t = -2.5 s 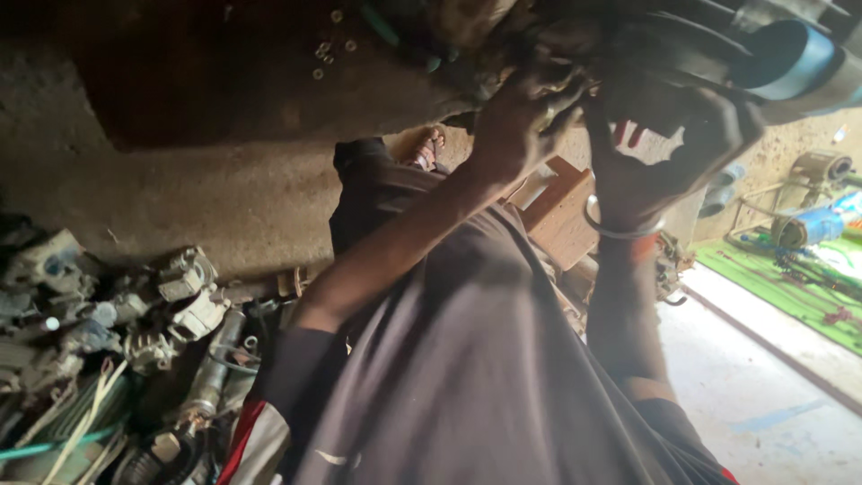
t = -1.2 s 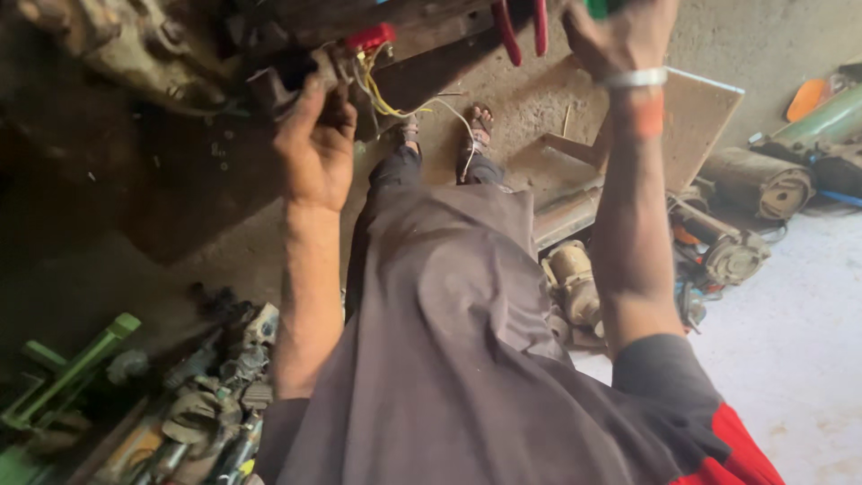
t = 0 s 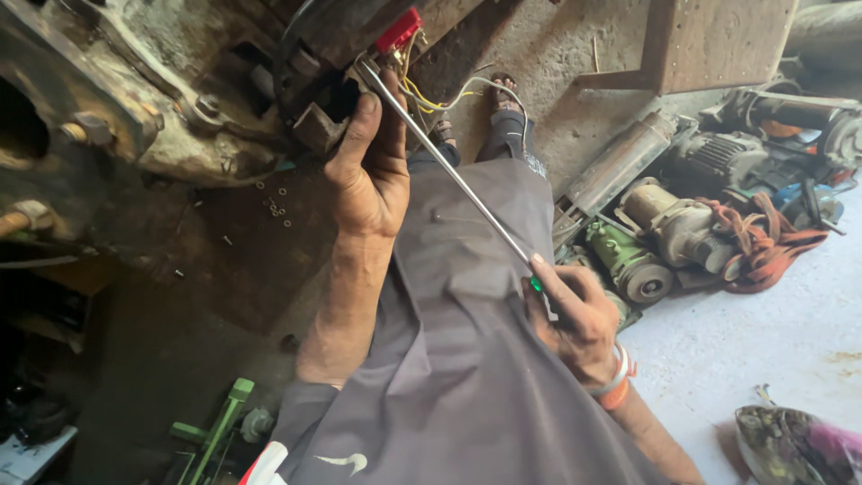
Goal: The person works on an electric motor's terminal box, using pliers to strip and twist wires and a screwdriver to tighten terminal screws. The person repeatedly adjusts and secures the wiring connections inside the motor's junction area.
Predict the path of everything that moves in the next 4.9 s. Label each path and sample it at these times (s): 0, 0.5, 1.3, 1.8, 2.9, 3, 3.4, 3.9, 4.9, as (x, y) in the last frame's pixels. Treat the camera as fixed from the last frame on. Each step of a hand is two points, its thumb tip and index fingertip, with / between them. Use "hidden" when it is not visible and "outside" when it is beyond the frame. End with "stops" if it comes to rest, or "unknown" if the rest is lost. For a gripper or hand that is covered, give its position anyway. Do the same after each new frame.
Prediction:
long green-handled screwdriver: (469, 191) (468, 191) (471, 193) (478, 199) (487, 193) (486, 199) (482, 195) (472, 219) (656, 30)
metal terminal box cover: (333, 113) (338, 110) (338, 105) (342, 100) (352, 95) (348, 99) (355, 102) (343, 155) (330, 232)
left hand: (369, 107)/(367, 69) (374, 104)/(374, 67) (377, 102)/(383, 69) (288, 134)/(367, 84) (303, 115)/(365, 83) (303, 118)/(367, 92) (319, 124)/(366, 93) (315, 186)/(338, 117) (284, 230)/(335, 194)
right hand: (529, 284)/(536, 254) (523, 280)/(533, 256) (524, 292)/(546, 265) (540, 295)/(554, 272) (552, 291)/(575, 271) (551, 292)/(570, 266) (541, 299)/(568, 260) (547, 294)/(550, 266) (657, 108)/(663, 98)

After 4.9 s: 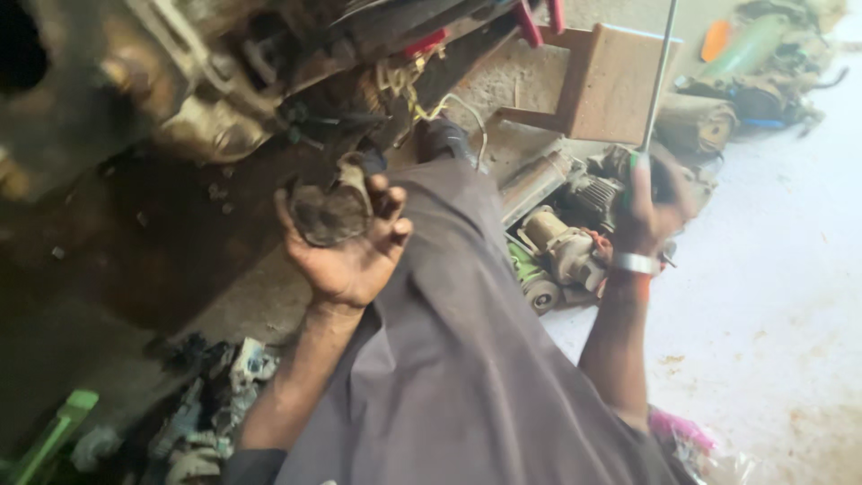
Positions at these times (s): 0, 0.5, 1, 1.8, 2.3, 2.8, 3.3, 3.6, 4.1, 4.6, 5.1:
long green-handled screwdriver: (655, 94) outside outside stops
metal terminal box cover: (333, 206) (430, 240) (502, 228) (516, 263) (440, 188) (406, 96) (424, 68) (436, 63) (456, 66) (466, 62) (467, 59)
left hand: (277, 192)/(350, 166) (370, 224)/(426, 182) (437, 229)/(457, 195) (485, 234)/(484, 216) (401, 168)/(401, 162) (412, 86)/(402, 69) (403, 90)/(401, 87) (396, 98)/(382, 88) (402, 101)/(399, 96) (425, 95)/(403, 82) (413, 89)/(403, 102)
right hand: (641, 159)/(645, 153) outside (516, 243)/(528, 178) (538, 260)/(514, 211) (473, 201)/(478, 115) (471, 107)/(473, 66) (485, 116)/(482, 99) (482, 89)/(509, 47) (463, 108)/(506, 32) (472, 96)/(463, 78) (477, 79)/(485, 42)

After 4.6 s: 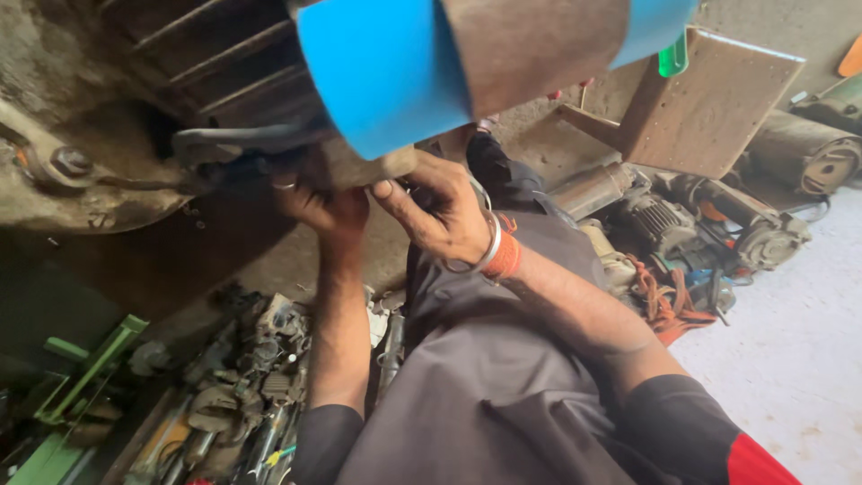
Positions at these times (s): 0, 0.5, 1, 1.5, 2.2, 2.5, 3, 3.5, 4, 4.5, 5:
metal terminal box cover: (361, 162) (371, 159) (403, 147) (417, 142) (432, 144) (422, 153) (422, 160) (352, 125) stops
left hand: (345, 166)/(326, 145) (336, 155)/(329, 165) (335, 144)/(324, 158) (355, 141)/(352, 123) (356, 161)/(365, 157) (369, 177)/(346, 170) (356, 201)/(325, 182) (288, 244)/(312, 234) (289, 277)/(303, 253) (288, 169)/(270, 113) (278, 154)/(285, 112)
right hand: (377, 191)/(370, 167) (366, 188)/(397, 129) (356, 185)/(380, 111) (359, 220)/(378, 143) (393, 213)/(408, 127) (409, 200)/(429, 130) (394, 224)/(427, 140) (382, 280)/(382, 266) (311, 258)/(292, 262) (215, 166)/(180, 152) (241, 132)/(271, 116)

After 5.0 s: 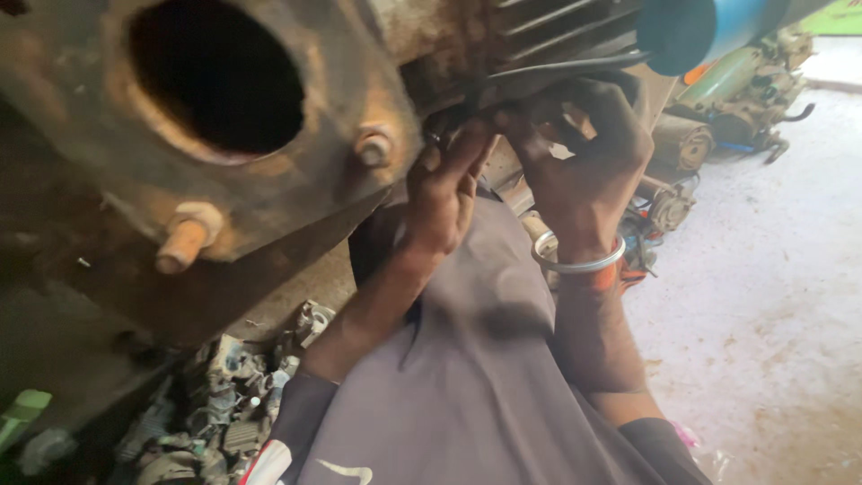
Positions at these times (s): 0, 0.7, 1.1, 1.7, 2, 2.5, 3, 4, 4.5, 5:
long green-handled screwdriver: (716, 77) (716, 77) (716, 77) (716, 77) (716, 77) (716, 77) (684, 45) (508, 245) (514, 231) (509, 230)
left hand: (475, 137)/(464, 103) (463, 116)/(481, 97) (474, 124)/(485, 111) (490, 131)/(493, 140) (504, 117)/(509, 101) (490, 146)/(482, 110) (509, 152)/(494, 129) (489, 158)/(490, 133) (492, 151)/(494, 129) (495, 154)/(494, 120)
right hand: (504, 109)/(548, 92) (501, 132)/(552, 112) (513, 121)/(565, 109) (535, 109)/(577, 101) (535, 136)/(575, 108) (749, 101)/(772, 74) (673, 41)/(686, 33) (544, 333)/(561, 318) (541, 326)/(564, 316) (536, 326)/(558, 317)

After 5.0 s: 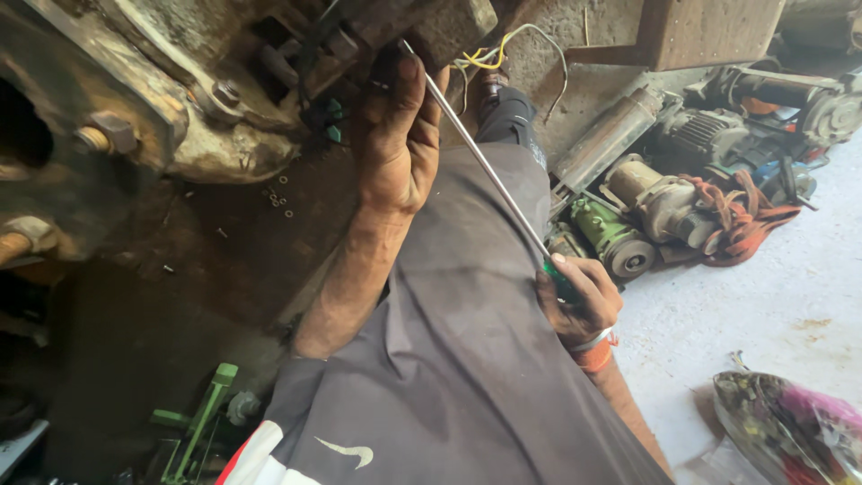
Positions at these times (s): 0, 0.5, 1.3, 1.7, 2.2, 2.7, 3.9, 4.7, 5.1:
long green-handled screwdriver: (490, 170) (486, 183) (507, 177) (498, 189) (511, 179) (513, 166) (383, 112) (359, 179) (359, 179)
left hand: (407, 89)/(395, 53) (391, 79)/(373, 39) (385, 72)/(363, 33) (377, 72)/(373, 40) (400, 75)/(393, 34) (406, 76)/(399, 55) (273, 179)/(263, 167) (391, 100)/(416, 87) (419, 105)/(437, 92)
right hand: (542, 268)/(559, 254) (549, 303)/(542, 280) (583, 270)/(569, 272) (567, 283)/(538, 305) (564, 280)/(570, 262) (555, 259)/(553, 243) (383, 142)/(365, 113) (450, 105)/(452, 90) (469, 62)/(472, 48)

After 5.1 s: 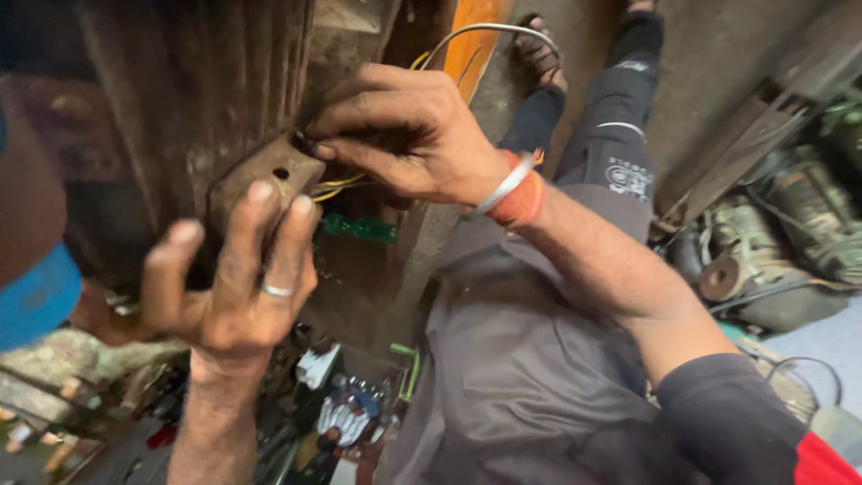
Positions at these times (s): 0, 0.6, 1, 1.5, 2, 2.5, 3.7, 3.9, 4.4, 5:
long green-handled screwdriver: (339, 226) (339, 226) (339, 226) (339, 226) (339, 226) (339, 226) (368, 290) (526, 287) (474, 234) (459, 226)
left hand: (294, 215)/(301, 201) (324, 252)/(313, 217) (345, 236)/(337, 199) (361, 266)/(371, 249) (377, 313)/(388, 282) (356, 271)/(336, 271) (235, 320)/(266, 303) (303, 294)/(345, 262) (334, 175)/(336, 119) (333, 168)/(331, 119)
right hand: (324, 151)/(318, 132) (365, 136)/(357, 119) (362, 146)/(355, 127) (380, 155)/(362, 133) (392, 184)/(384, 175) (361, 184)/(369, 169) (437, 348)/(410, 308) (595, 380)/(597, 350) (546, 340)/(557, 329) (560, 343)/(567, 338)

